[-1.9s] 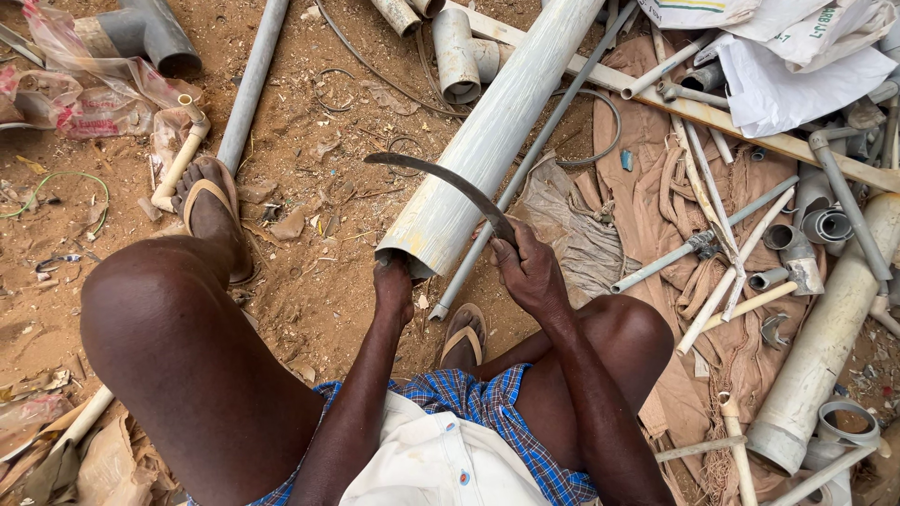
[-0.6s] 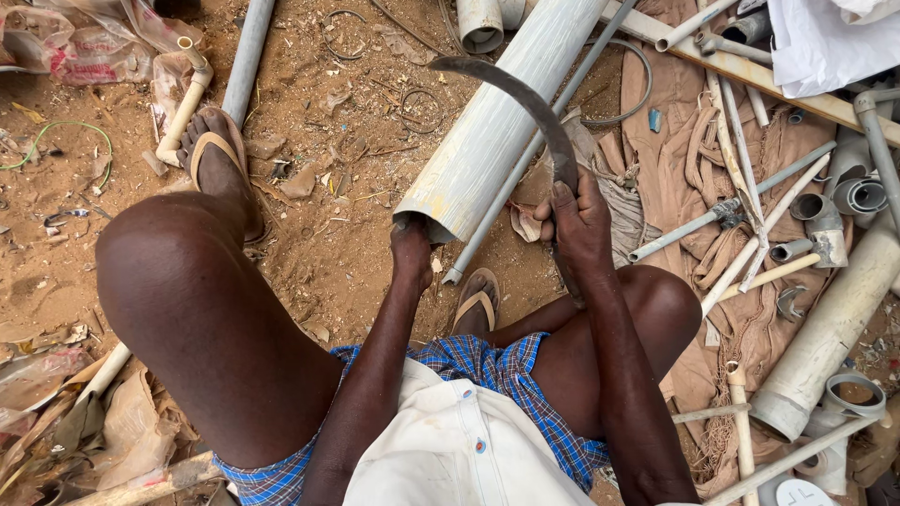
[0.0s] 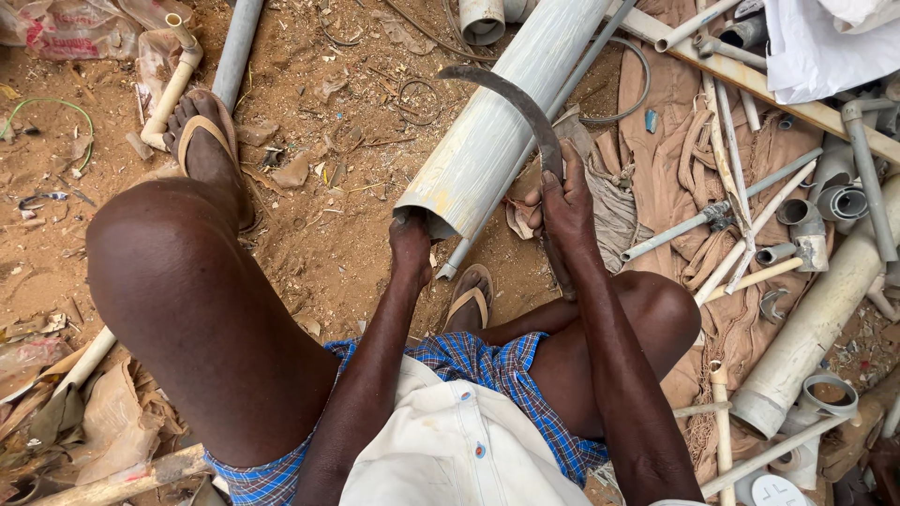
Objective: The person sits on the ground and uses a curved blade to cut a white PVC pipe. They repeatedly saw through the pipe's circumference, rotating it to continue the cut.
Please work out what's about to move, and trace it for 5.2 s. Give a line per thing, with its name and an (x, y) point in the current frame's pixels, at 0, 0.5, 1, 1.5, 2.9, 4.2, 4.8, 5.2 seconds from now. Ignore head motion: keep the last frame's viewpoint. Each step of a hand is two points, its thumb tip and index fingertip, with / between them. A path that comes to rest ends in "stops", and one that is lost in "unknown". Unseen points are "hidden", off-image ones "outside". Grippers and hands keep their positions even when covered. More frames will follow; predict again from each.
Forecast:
curved sickle blade: (539, 124) (468, 184) (460, 183) (488, 152) (443, 202) (471, 157) (454, 182) (472, 163)
right hand: (546, 174)/(561, 141) (488, 227)/(501, 190) (481, 229)/(497, 196) (504, 213)/(524, 183) (467, 250)/(487, 215) (486, 226)/(509, 192) (476, 243)/(494, 207) (489, 229)/(510, 194)

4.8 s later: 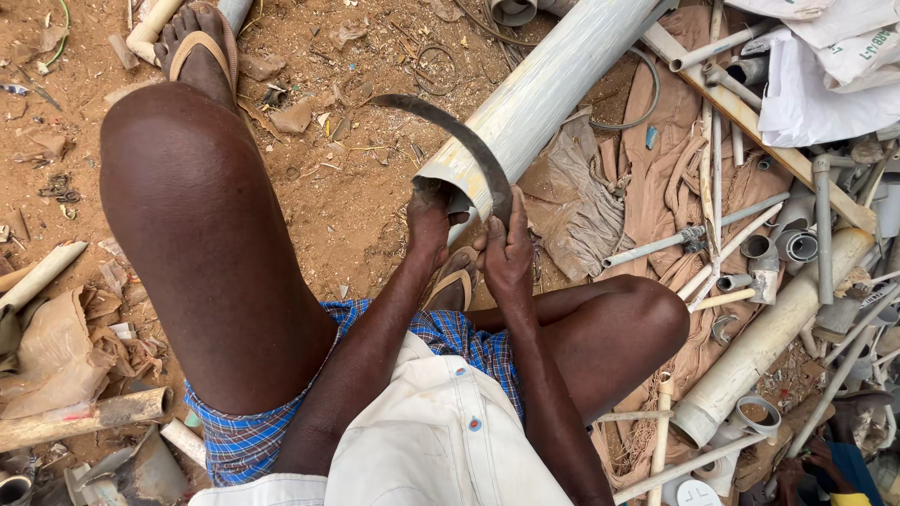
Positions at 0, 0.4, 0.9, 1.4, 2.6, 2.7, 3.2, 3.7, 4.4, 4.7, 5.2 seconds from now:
curved sickle blade: (482, 153) (505, 137) (495, 132) (481, 136) (478, 144) (480, 148) (466, 148) (454, 161) (451, 164) (461, 152) (444, 168)
left hand: (442, 186)/(445, 174) (434, 181)/(444, 177) (426, 180)/(439, 176) (424, 183)/(435, 178) (424, 187)/(435, 186) (424, 187)/(435, 189) (424, 188)/(433, 185) (424, 185)/(433, 189) stops
right hand: (494, 218)/(517, 185) (511, 206)/(534, 176) (500, 201)/(524, 167) (491, 202)/(512, 168) (489, 208)/(509, 174) (491, 207)/(511, 174) (480, 210)/(498, 176) (474, 219)/(491, 185) (476, 217)/(488, 183) (483, 201)/(496, 167) (475, 216)/(482, 184)

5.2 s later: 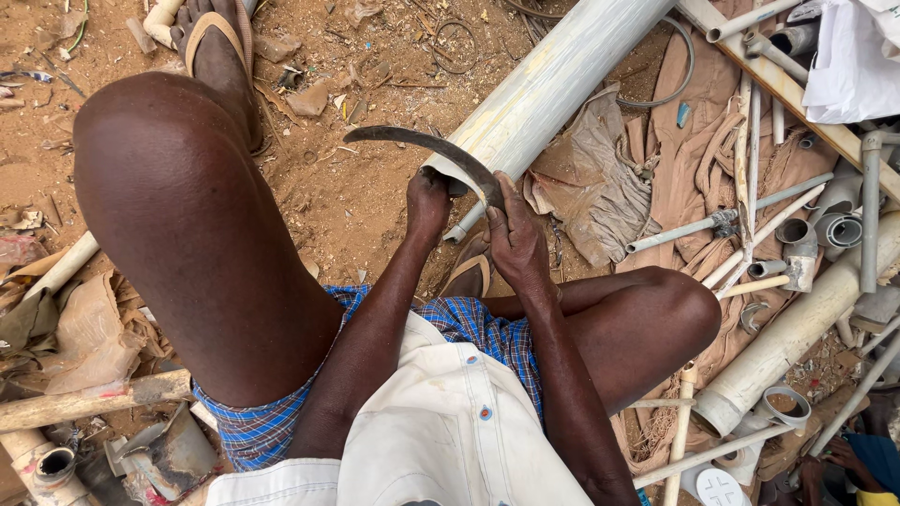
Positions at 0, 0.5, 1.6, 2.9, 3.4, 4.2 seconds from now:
curved sickle blade: (461, 157) (485, 138) (474, 139) (520, 93) (504, 110) (526, 94)
left hand: (442, 177)/(452, 181) (439, 172)/(453, 175) (438, 159)/(458, 178) (443, 144)/(463, 160) stops
right hand: (493, 209)/(501, 175) (503, 201)/(521, 168) (506, 186)/(509, 148) (543, 143)/(551, 94) (528, 158)/(540, 107) (544, 142)/(559, 95)

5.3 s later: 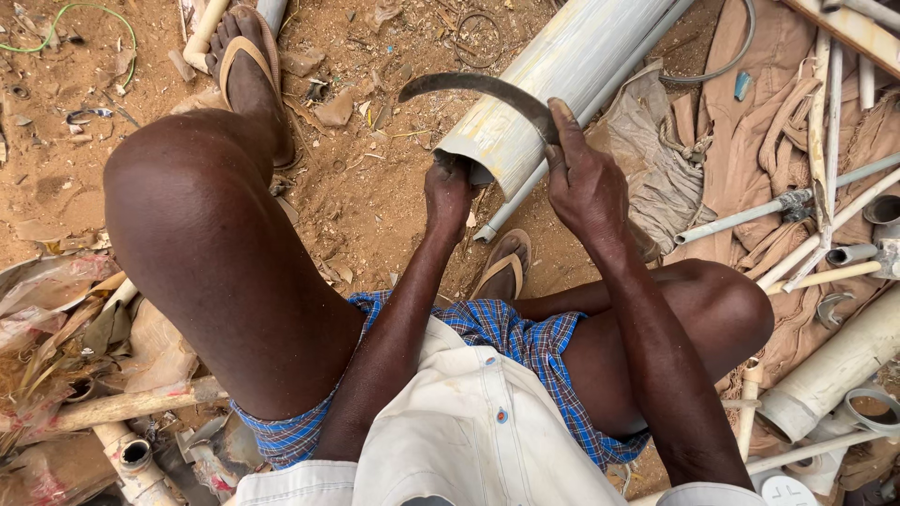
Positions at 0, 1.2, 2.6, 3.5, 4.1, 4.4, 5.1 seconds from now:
large white PVC pipe: (546, 82) (545, 75) (555, 77) (548, 72) (565, 69) (520, 36) (516, 47)
curved sickle blade: (520, 101) (654, 57) (571, 96) (713, 75) (673, 80) (693, 81) (673, 86)
left hand: (454, 149)/(476, 164) (446, 153)/(472, 164) (446, 153)/(464, 160) (448, 140)/(467, 148) (446, 143)/(471, 147) (410, 117)/(420, 111) (409, 130)/(425, 130)
right hand: (544, 145)/(557, 94) (622, 109)/(644, 73) (559, 168)/(549, 175) (660, 129)/(664, 115) (623, 141)/(615, 142) (639, 143)/(633, 123) (629, 146)/(623, 131)

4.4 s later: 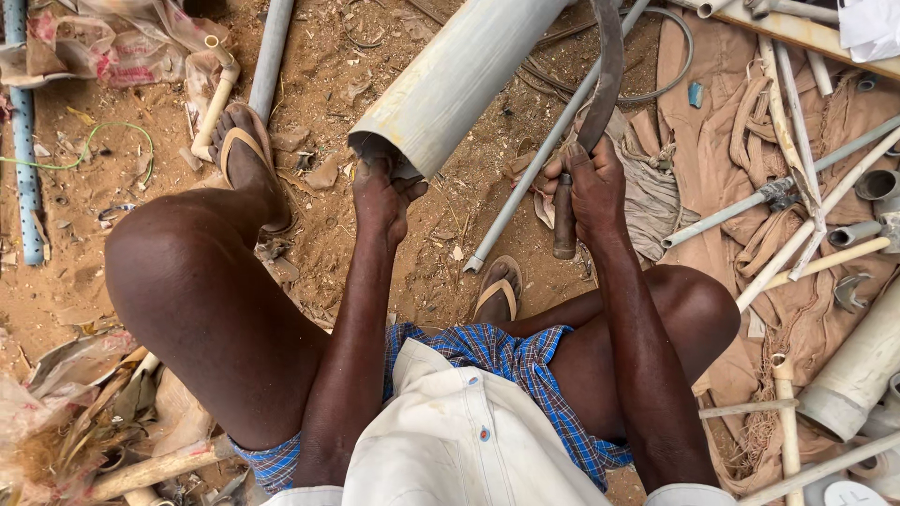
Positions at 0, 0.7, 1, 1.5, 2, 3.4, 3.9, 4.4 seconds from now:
large white PVC pipe: (461, 73) (469, 83) (472, 95) (465, 96) (479, 86) (475, 71) (443, 91) (458, 87)
curved sickle blade: (609, 84) (595, 91) (582, 95) (556, 122) (591, 84) (590, 63) (450, 133) (486, 115)
left hand: (376, 154)/(386, 149) (380, 167)/(396, 166) (381, 166)/(403, 169) (381, 165)/(406, 165) (396, 174)/(411, 170) (394, 172)/(407, 169) (375, 174)/(389, 170) (374, 176)/(399, 172)
right hand: (575, 145)/(569, 128) (568, 148)/(563, 138) (559, 143)/(554, 138) (540, 157)/(540, 144) (541, 164)/(563, 136) (573, 158)/(597, 117) (513, 197)/(506, 164) (522, 181)/(527, 154)

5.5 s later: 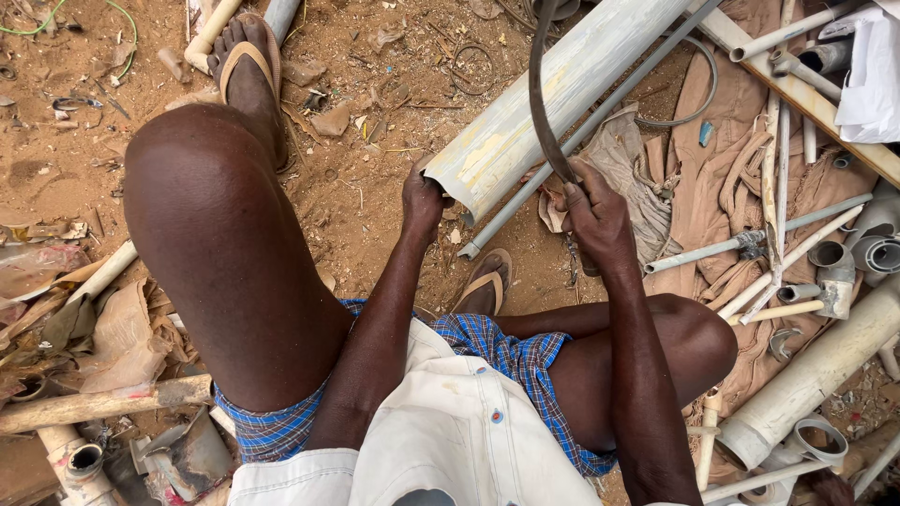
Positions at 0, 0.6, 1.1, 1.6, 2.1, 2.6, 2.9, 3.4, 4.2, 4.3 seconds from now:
large white PVC pipe: (554, 96) (574, 109) (582, 111) (578, 118) (606, 127) stops
curved sickle blade: (540, 119) (499, 155) (502, 151) (534, 122) (564, 118) (616, 110) (614, 101) (474, 129) (512, 121) (489, 118)
left hand: (436, 174)/(440, 158) (442, 207)/(436, 186) (442, 227)/(441, 208) (446, 221)/(437, 212) (452, 167)/(421, 134) (489, 192)/(457, 160) (427, 119)/(415, 117) (431, 106)/(462, 89) (480, 95)/(452, 59) (500, 105)/(459, 67)
right hand: (567, 190)/(563, 165) (541, 210)/(543, 187) (542, 206)/(542, 184) (567, 184)/(570, 160) (589, 171)/(592, 148) (626, 161)/(629, 137) (626, 159)/(632, 132) (535, 206)/(530, 179) (543, 196)/(542, 171) (529, 202)/(524, 177)

